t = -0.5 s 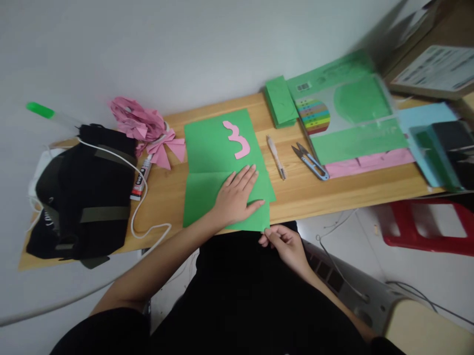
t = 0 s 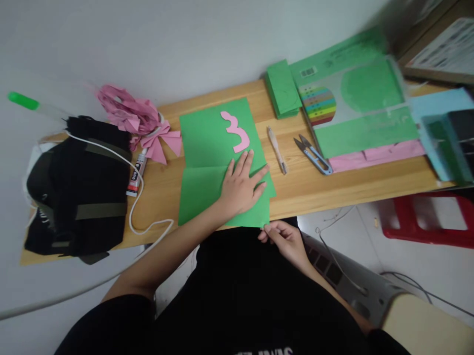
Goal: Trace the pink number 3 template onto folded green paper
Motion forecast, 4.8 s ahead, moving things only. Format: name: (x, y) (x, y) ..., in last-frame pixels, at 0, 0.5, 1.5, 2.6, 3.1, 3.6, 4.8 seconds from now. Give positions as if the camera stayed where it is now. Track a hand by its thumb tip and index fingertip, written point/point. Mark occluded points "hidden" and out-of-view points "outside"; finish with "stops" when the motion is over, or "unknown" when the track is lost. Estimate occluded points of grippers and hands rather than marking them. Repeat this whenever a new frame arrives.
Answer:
green paper sheet with folds: (224, 196) (223, 196) (227, 195) (230, 195) (229, 195) (216, 190) (226, 148)
left hand: (264, 184)/(267, 167) (257, 190)/(263, 180) (260, 188)/(263, 169) (209, 191)/(199, 168) (210, 192)/(197, 167) (184, 165)/(184, 154) (214, 127)/(212, 141)
right hand: (263, 224)/(262, 236) (263, 224)/(262, 235) (267, 201)/(263, 182) (253, 199)/(261, 169) (232, 181)/(236, 162) (223, 163)/(224, 170) (247, 118)/(246, 134)

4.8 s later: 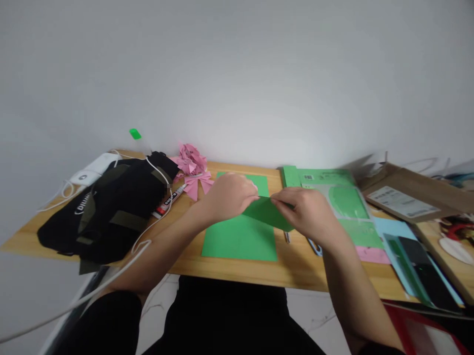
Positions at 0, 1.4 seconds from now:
green paper sheet with folds: (259, 210) (260, 192)
left hand: (257, 197)/(251, 202) (250, 177)/(247, 178)
right hand: (278, 200)/(273, 206) (278, 202)/(269, 187)

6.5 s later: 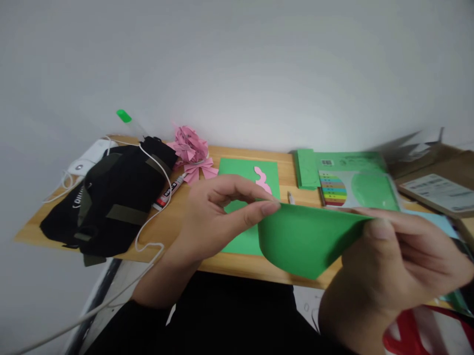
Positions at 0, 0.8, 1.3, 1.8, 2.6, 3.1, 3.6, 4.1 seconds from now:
green paper sheet with folds: (307, 237) (298, 236) (281, 230) (238, 247) (246, 249) (251, 249) (253, 249) (248, 247)
left hand: (280, 205)/(274, 203) (278, 214)/(267, 202) (273, 210)/(262, 211) (262, 235)/(258, 229) (264, 260)/(271, 244) (264, 261)/(271, 245) (265, 262)/(270, 244) (230, 240)/(237, 221)

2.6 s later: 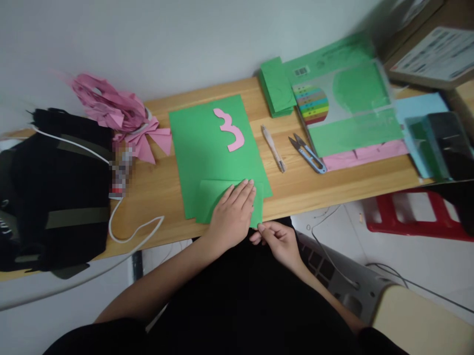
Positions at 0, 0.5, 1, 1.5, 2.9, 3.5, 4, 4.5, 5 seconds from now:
green paper sheet with folds: (230, 203) (234, 201) (237, 200) (229, 201) (222, 228) (227, 186) (227, 187) (230, 190) (225, 194)
left hand: (251, 206)/(256, 189) (251, 208)/(256, 190) (252, 208)/(254, 190) (210, 201)/(211, 179) (215, 213)/(213, 211) (216, 177)/(217, 176) (215, 179)/(215, 178) (218, 181)/(219, 174) (228, 170)/(232, 180)
right hand: (256, 224)/(253, 235) (256, 211)/(250, 187) (256, 208)/(254, 178) (254, 209)/(250, 179) (260, 165)/(263, 172) (237, 174)/(239, 148) (237, 167)/(234, 152) (242, 157)/(240, 146) (232, 167)/(231, 170)

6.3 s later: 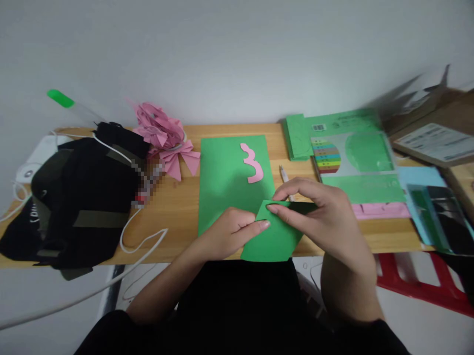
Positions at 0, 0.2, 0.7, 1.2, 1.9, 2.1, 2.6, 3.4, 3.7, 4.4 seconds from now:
green paper sheet with folds: (276, 232) (274, 231) (279, 225) (260, 203) (254, 207) (255, 199) (256, 203) stops
left hand: (269, 223)/(240, 236) (267, 220)/(239, 233) (268, 215)/(237, 228) (286, 261)/(286, 251) (235, 213)/(232, 196) (234, 211)/(233, 194) (230, 202)/(232, 205) (233, 206)/(236, 208) (233, 203)/(238, 206) (234, 214)/(239, 204)
right hand: (270, 204)/(275, 204) (271, 203)/(276, 203) (290, 212)/(295, 208) (265, 189)/(265, 191) (251, 194)/(247, 192) (252, 212)/(245, 208) (252, 224)/(240, 215) (253, 221)/(239, 207) (253, 216)/(240, 204) (230, 238)/(234, 207)

